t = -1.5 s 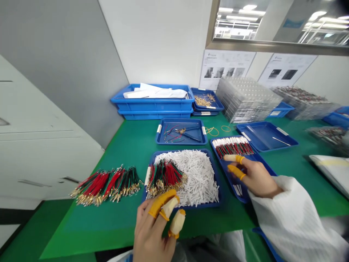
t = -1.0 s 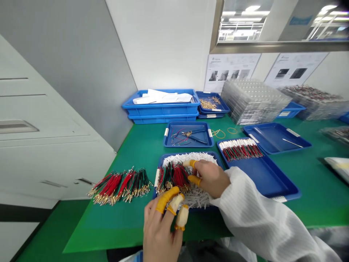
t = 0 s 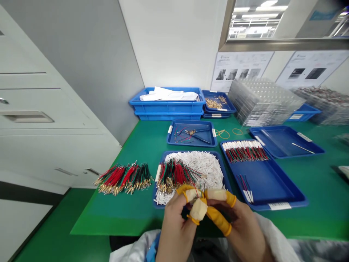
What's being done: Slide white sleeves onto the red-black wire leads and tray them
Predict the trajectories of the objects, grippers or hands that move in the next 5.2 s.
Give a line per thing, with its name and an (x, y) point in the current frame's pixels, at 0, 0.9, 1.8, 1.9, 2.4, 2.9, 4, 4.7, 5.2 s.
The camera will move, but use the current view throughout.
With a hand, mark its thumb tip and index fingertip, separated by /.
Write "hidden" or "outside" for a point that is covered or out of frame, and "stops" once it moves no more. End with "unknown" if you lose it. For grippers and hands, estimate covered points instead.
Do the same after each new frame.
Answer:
small bunch of red, black and green wire leads: (201, 194) (217, 218) (217, 219) (216, 218) (211, 213) (205, 199) (209, 204) (212, 206) (213, 206)
few white sleeves: hidden hidden hidden hidden (207, 167) (220, 181) (216, 196) (223, 197) (220, 200)
left hand: (200, 205)/(203, 202) (215, 237)/(210, 248) (210, 240)/(207, 252) (203, 240)/(204, 246) (196, 235)/(198, 243) (194, 224)/(194, 235) (201, 220)/(203, 231) (203, 223)/(203, 238) (203, 220)/(206, 233)
right hand: (209, 212)/(206, 204) (223, 218)/(222, 223) (223, 186)/(218, 185) (216, 171)/(211, 166) (207, 164)/(205, 170) (221, 185)/(220, 174) (217, 209)/(219, 195) (229, 191)/(233, 183) (232, 187)/(227, 176)

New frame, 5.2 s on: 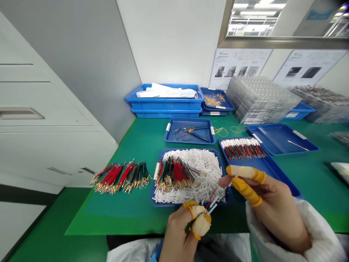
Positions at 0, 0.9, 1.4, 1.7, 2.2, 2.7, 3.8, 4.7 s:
small bunch of red, black and green wire leads: (212, 203) (217, 209) (219, 205) (221, 207) (225, 194) (220, 189) (247, 180) (247, 180)
few white sleeves: (219, 197) (217, 210) (218, 207) (218, 208) (222, 198) (215, 194) (250, 190) (250, 190)
left hand: (202, 218)/(205, 230) (205, 223)/(209, 236) (208, 219)/(213, 229) (209, 220)/(215, 221) (211, 206)/(219, 196) (198, 208)/(211, 205) (187, 211)/(196, 196) (180, 216)/(188, 202)
right hand: (231, 184)/(227, 174) (224, 196)/(221, 190) (222, 209)/(221, 194) (227, 199)/(229, 202) (234, 180)/(233, 182) (226, 177)/(224, 171) (248, 176)/(243, 163) (206, 169)/(202, 171)

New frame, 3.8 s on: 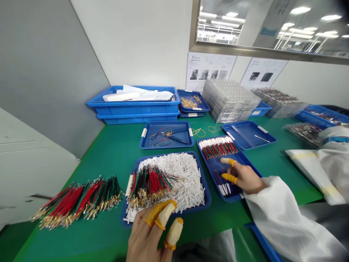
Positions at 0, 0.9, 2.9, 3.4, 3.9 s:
small bunch of red, black and green wire leads: hidden (171, 173) (187, 224) (188, 246) (161, 224)
left hand: (163, 229)/(172, 209) (156, 236)/(163, 218) unknown
right hand: (225, 175)/(220, 163) (184, 175)/(181, 178) (190, 228)/(192, 229) (195, 247)/(192, 243) (189, 202)/(185, 200)

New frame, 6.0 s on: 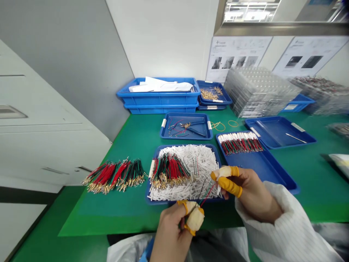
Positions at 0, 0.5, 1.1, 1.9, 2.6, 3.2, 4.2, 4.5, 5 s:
small bunch of red, black and green wire leads: (204, 199) (204, 199) (204, 202) (209, 201) (211, 205) (211, 204) (215, 203) (214, 201) (187, 184)
few white sleeves: (218, 183) (219, 188) (217, 195) (214, 193) (212, 206) (213, 204) (214, 206) (210, 206) hidden
left hand: (187, 222)/(192, 229) (194, 217)/(195, 231) (194, 219)/(196, 233) (193, 224)/(199, 234) (200, 222)/(203, 236) (203, 220)/(207, 233) (195, 209)/(207, 212) (193, 216)/(205, 225) (190, 196)/(196, 188)
right hand: (217, 183)/(216, 182) (222, 184)/(216, 185) (217, 189)/(213, 191) (222, 178)/(217, 170) (220, 180)/(216, 169) (216, 203)/(210, 185) (227, 187)/(223, 191) (223, 189)/(220, 185) (185, 182)/(182, 174)

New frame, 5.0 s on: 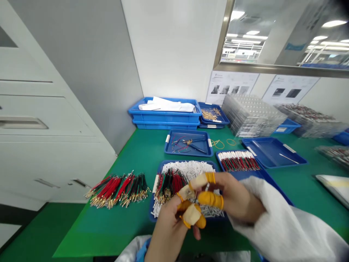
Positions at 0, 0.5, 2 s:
small bunch of red, black and green wire leads: (194, 198) (177, 211) (206, 228)
blue-handled cutting pliers: (193, 144) (194, 144) (236, 229)
left hand: (197, 210)/(202, 203) (184, 219)/(185, 221) (201, 244)/(205, 237)
right hand: (193, 196)/(189, 188) (196, 146)/(194, 141) (239, 232)/(231, 228)

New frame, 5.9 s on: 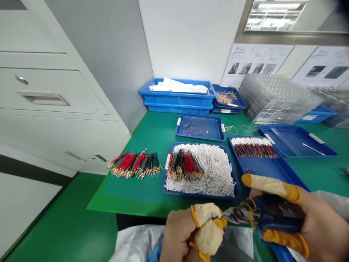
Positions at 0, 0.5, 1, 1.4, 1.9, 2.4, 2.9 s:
small bunch of red, black and green wire leads: hidden hidden (190, 203) (189, 198) (194, 198) (214, 200) (229, 200)
blue-handled cutting pliers: (256, 215) (236, 208) (257, 162) (207, 124) stops
right hand: (258, 221)/(237, 196) (251, 204)/(232, 182) (253, 175)/(245, 148) (204, 125)/(204, 120) (211, 145)/(205, 141) (217, 213)/(218, 207) (241, 200)/(240, 203)

